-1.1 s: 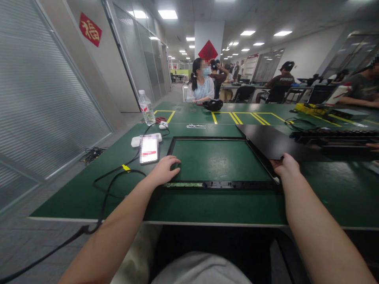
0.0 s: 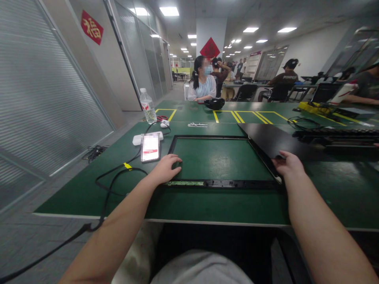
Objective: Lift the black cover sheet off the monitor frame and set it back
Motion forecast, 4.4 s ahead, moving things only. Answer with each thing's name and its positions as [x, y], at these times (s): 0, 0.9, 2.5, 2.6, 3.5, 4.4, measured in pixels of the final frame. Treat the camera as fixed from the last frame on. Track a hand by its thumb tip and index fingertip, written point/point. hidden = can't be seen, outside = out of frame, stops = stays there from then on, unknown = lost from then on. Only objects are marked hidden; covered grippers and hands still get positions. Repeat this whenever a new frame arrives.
black cover sheet: [282, 141] hidden [221, 148] [219, 149] [210, 151] [209, 150]
left hand: [181, 167]/[182, 163] [175, 154]/[174, 145] [168, 150]/[170, 144] [167, 150]/[168, 144] [163, 149]/[165, 142] [164, 148]/[167, 139]

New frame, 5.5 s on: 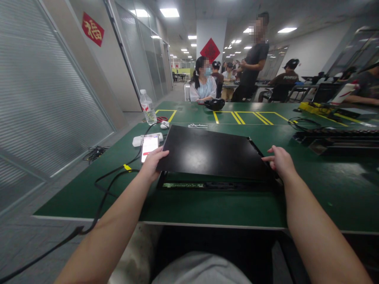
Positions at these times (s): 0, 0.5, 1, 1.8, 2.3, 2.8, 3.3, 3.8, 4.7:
right hand: [270, 145]/[270, 151] [272, 145]/[269, 151] [268, 152]/[268, 155] [266, 156]/[265, 156] [264, 156]/[263, 156] stops

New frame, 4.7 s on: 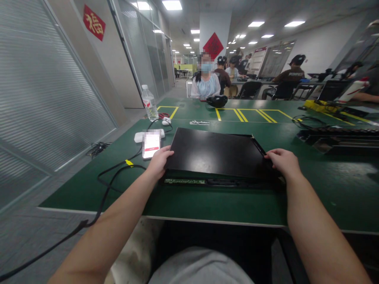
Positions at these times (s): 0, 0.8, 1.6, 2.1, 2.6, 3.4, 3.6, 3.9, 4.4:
left hand: [175, 153]/[179, 146] [176, 154]/[178, 146] [177, 158]/[176, 156] [176, 158]/[175, 156] [176, 159]/[176, 156] [177, 159]/[175, 157] [177, 159]/[175, 157] [176, 159]/[175, 157] [174, 159]/[174, 153]

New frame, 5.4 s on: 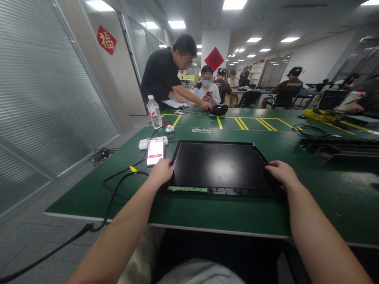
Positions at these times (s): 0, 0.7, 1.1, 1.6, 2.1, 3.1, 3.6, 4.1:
left hand: [171, 166]/[172, 168] [171, 161]/[175, 159] [175, 160]/[174, 153] [174, 158]/[172, 152] [177, 158]/[173, 153] [181, 156]/[180, 151] [182, 157]/[183, 152] unknown

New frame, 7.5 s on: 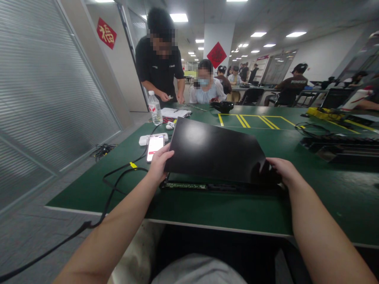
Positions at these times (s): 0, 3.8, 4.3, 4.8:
black cover sheet: [217, 151] [291, 150] [292, 151] [281, 146]
left hand: [176, 152]/[179, 142] [182, 166]/[184, 164] stops
right hand: [265, 159]/[265, 160] [290, 164]/[293, 157] [290, 164]/[293, 158] unknown

